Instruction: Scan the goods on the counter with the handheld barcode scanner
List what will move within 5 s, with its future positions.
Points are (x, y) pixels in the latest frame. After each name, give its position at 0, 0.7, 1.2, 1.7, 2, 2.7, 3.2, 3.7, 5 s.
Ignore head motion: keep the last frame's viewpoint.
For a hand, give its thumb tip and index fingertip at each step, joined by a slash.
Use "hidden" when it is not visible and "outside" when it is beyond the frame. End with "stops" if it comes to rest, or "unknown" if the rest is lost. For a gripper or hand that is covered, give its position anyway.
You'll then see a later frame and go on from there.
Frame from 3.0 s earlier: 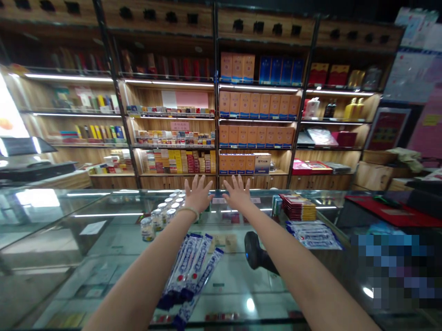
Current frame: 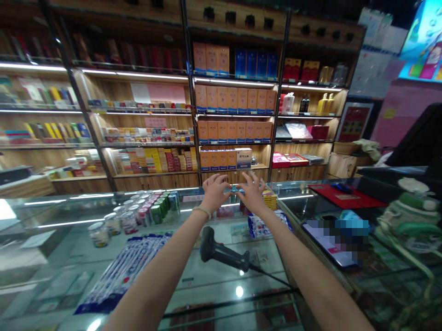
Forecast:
small teal mint tin: (234, 192) (218, 206) (220, 206) (220, 205) (221, 206) (217, 201) stops
left hand: (231, 193)/(231, 189) (212, 209)/(213, 203) (212, 216)/(213, 211) (205, 211)/(206, 206) (205, 212)/(205, 207) (201, 209)/(201, 203) stops
right hand: (237, 191)/(236, 189) (219, 204)/(218, 201) (224, 203)/(223, 200) (229, 207)/(229, 202) (229, 207)/(229, 201) (212, 262)/(219, 241) (219, 257)/(219, 244) (216, 253)/(218, 238) (221, 254)/(222, 242)

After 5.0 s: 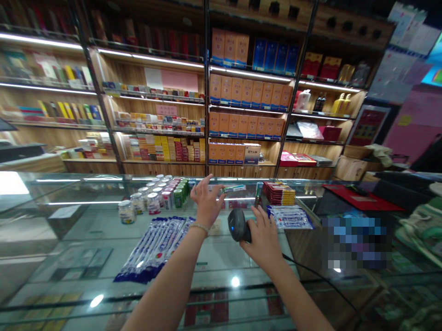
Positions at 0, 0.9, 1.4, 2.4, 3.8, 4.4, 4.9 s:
black handheld barcode scanner: (244, 230) (245, 239) stops
small teal mint tin: (234, 189) (234, 190) (233, 189) (238, 192) (233, 188) (196, 192) (190, 191)
left hand: (224, 194)/(224, 188) (223, 194)/(224, 189) (223, 194)/(224, 189) (231, 201)/(232, 198) (228, 189)/(229, 186) (193, 192)/(192, 190) (186, 192)/(187, 191)
right hand: (245, 238)/(245, 227) (239, 246)/(242, 223) (242, 196)/(242, 189) (244, 190)/(243, 188) (237, 187)/(236, 185) (202, 190)/(201, 187) (195, 191)/(196, 188)

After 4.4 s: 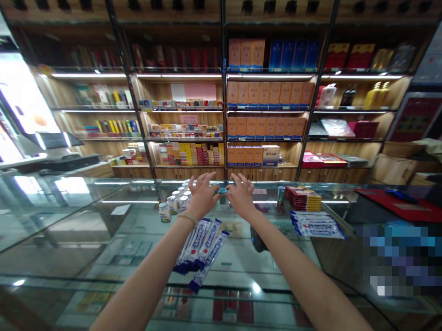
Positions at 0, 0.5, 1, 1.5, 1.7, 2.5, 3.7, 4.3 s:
small teal mint tin: (222, 195) (217, 194) (217, 199) (216, 200) (216, 199) (216, 198) hidden (213, 193)
left hand: (219, 195)/(219, 193) (212, 194)/(213, 193) (212, 195)/(212, 195) (210, 196)/(212, 192) (209, 197)/(212, 192) (209, 194)/(212, 189) (225, 187)/(225, 175) (254, 186)/(254, 174)
right hand: (227, 193)/(226, 190) (220, 193)/(220, 191) (220, 194)/(219, 193) (219, 195)/(218, 190) (220, 196)/(217, 188) (219, 194)/(216, 187) (236, 193)/(236, 179) (271, 187)/(271, 174)

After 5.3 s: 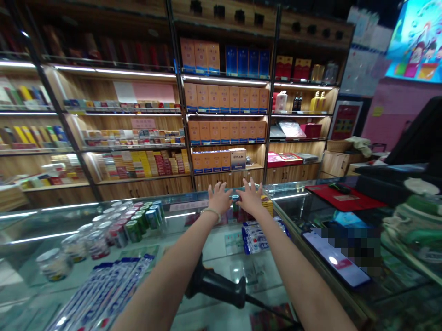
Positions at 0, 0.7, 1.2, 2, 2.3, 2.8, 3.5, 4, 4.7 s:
black handheld barcode scanner: (213, 283) (213, 283) (213, 283) (213, 283) (213, 283) (213, 283) (213, 283) (213, 283) (200, 280)
small teal mint tin: (235, 203) (235, 204) (225, 200) (200, 218) (200, 217) (198, 212) (199, 215) (197, 216) (193, 213)
left hand: (231, 201)/(233, 191) (232, 202)/(232, 201) (222, 199)/(223, 198) (193, 220)/(196, 214) (192, 225)/(193, 218) (188, 223)/(189, 216) (186, 225)/(186, 217) (183, 224)/(184, 217) (180, 224)/(181, 217)
right hand: (237, 203)/(236, 193) (238, 201)/(237, 198) (228, 198)/(227, 195) (202, 218)/(200, 211) (204, 216)/(204, 212) (210, 211)/(209, 206) (212, 213)/(210, 207) (210, 240)/(214, 219) (202, 293)/(206, 266)

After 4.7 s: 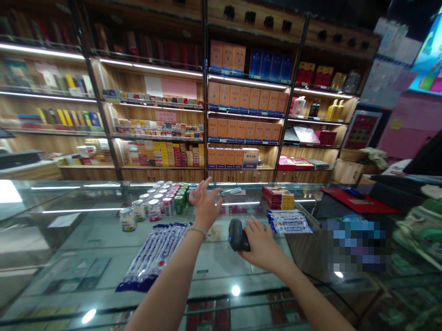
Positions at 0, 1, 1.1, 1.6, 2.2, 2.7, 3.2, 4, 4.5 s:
black handheld barcode scanner: (243, 239) (254, 230) (255, 229) (246, 231) (246, 246) stops
left hand: (221, 198)/(222, 193) (221, 198)/(221, 193) (221, 198)/(221, 193) (221, 198)/(221, 193) (221, 197)/(222, 192) (220, 195)/(219, 189) (224, 199)/(224, 194) (232, 201)/(231, 192) (227, 203)/(228, 197)
right hand: (241, 251)/(242, 234) (252, 242)/(251, 228) (253, 241)/(252, 226) (248, 240)/(248, 231) (237, 245)/(242, 226) (234, 192)/(237, 186) (239, 193)/(240, 188) (240, 190)/(241, 190) (232, 197)/(233, 195)

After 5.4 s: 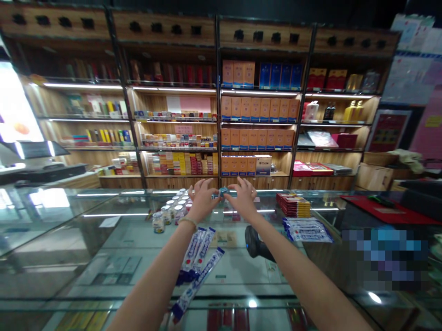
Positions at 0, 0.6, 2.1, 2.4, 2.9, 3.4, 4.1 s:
small teal mint tin: (223, 194) (214, 198) (206, 211) stops
left hand: (220, 197)/(220, 196) (211, 201)/(212, 199) (200, 208)/(204, 202) (201, 209)/(205, 203) (202, 210)/(205, 206) (203, 211)/(206, 205) (204, 210)/(204, 195)
right hand: (225, 194)/(228, 189) (216, 195)/(218, 193) (213, 210)/(214, 200) (214, 212)/(213, 202) (214, 213)/(211, 203) (214, 212)/(211, 202) (212, 210)/(213, 195)

